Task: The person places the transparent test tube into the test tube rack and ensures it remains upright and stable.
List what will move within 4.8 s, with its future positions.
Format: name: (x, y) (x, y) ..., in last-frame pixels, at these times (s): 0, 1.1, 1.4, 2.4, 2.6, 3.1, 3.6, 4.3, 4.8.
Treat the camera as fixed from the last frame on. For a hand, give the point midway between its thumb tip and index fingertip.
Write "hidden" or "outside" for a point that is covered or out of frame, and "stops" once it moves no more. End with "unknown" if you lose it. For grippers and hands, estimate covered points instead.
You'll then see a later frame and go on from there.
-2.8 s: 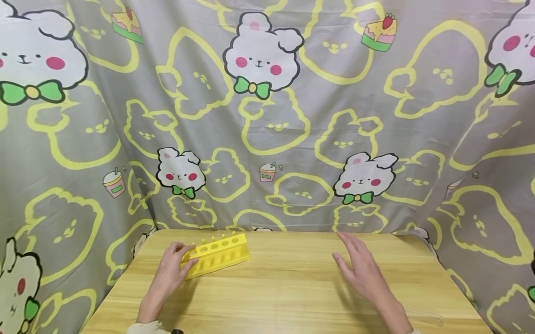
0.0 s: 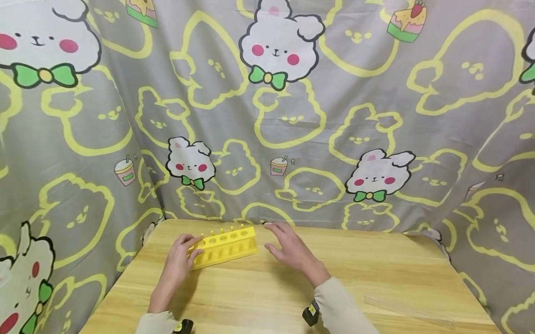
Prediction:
yellow test tube rack: (222, 247) (221, 248) (220, 248) (221, 248) (221, 248) (220, 248) (224, 249) (229, 252) (234, 254)
left hand: (201, 246) (201, 246) (201, 246) (201, 246) (202, 246) (202, 246) (206, 247) (212, 249) (217, 251)
right hand: (264, 237) (242, 237) (239, 237) (237, 236) (237, 236) (238, 237) (241, 239) (248, 241) (253, 245)

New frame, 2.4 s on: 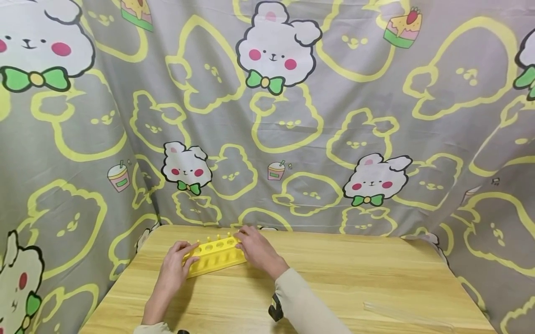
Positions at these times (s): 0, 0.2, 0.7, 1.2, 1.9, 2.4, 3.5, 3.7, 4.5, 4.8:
yellow test tube rack: (217, 254) (217, 254) (217, 254) (221, 255) (226, 259) (231, 260) (240, 266) (243, 266) (250, 272) (255, 275)
left hand: (198, 253) (198, 253) (198, 252) (202, 254) (209, 256) (214, 258) (223, 264) (225, 264) (234, 269) (238, 272)
right hand: (234, 242) (234, 242) (235, 243) (238, 245) (246, 247) (251, 251) (262, 258) (264, 260) (274, 266) (278, 268)

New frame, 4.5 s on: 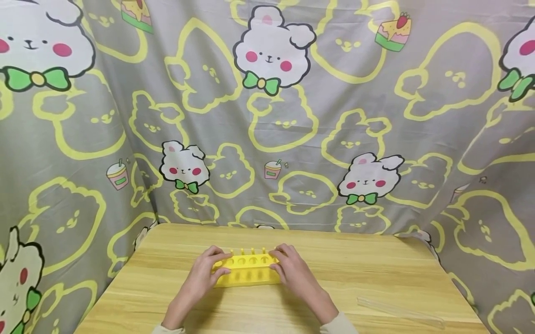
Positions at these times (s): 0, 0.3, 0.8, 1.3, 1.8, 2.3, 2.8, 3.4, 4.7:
yellow test tube rack: (247, 268) (251, 271) (258, 275) (265, 278) (274, 280) (280, 280) (284, 276) (284, 272) (288, 271)
left hand: (231, 266) (235, 268) (241, 273) (248, 276) (257, 277) (263, 276) (267, 271) (265, 267) (265, 266)
right hand: (269, 262) (274, 264) (281, 270) (289, 273) (298, 276) (305, 276) (308, 272) (309, 269) (328, 274)

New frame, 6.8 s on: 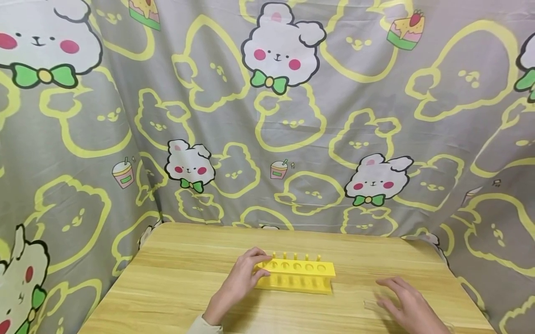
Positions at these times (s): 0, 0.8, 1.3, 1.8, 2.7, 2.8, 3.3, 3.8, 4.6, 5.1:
transparent test tube: (408, 315) (408, 315) (408, 315) (407, 314) (406, 314) (405, 313) (402, 309) (399, 297) (392, 280) (388, 273)
right hand: (378, 295) (386, 307) (387, 315) (390, 316) (392, 314) (391, 313) (393, 309) (390, 296) (384, 282) (381, 275)

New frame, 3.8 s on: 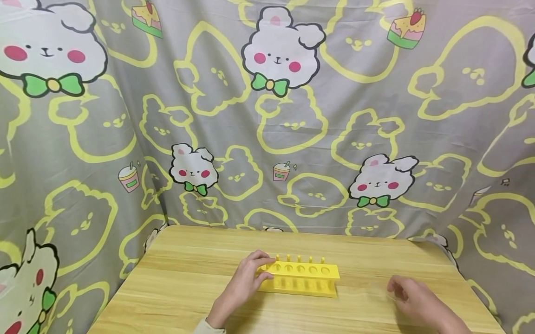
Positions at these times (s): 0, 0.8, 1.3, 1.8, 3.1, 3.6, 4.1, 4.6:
transparent test tube: (405, 301) (397, 283) (393, 276) (389, 270) (381, 262) (378, 257) (375, 252) (369, 247)
right hand: (396, 299) (389, 285) (386, 278) (383, 269) (381, 256) (378, 251) (376, 245) (371, 241)

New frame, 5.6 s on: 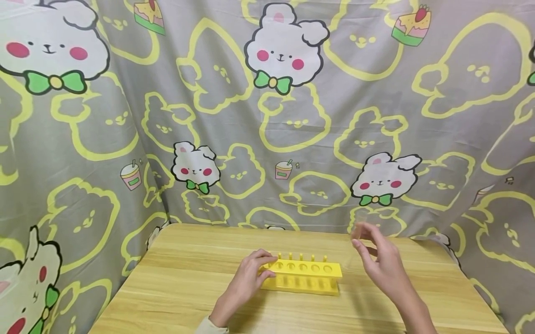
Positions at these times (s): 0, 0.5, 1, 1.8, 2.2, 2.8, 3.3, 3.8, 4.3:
transparent test tube: (354, 241) (348, 242) (342, 241) (334, 241) (329, 240) (323, 240) (316, 239) (310, 239) (308, 241)
right hand: (356, 236) (348, 236) (344, 235) (336, 235) (330, 235) (324, 235) (317, 235) (311, 236) (308, 236)

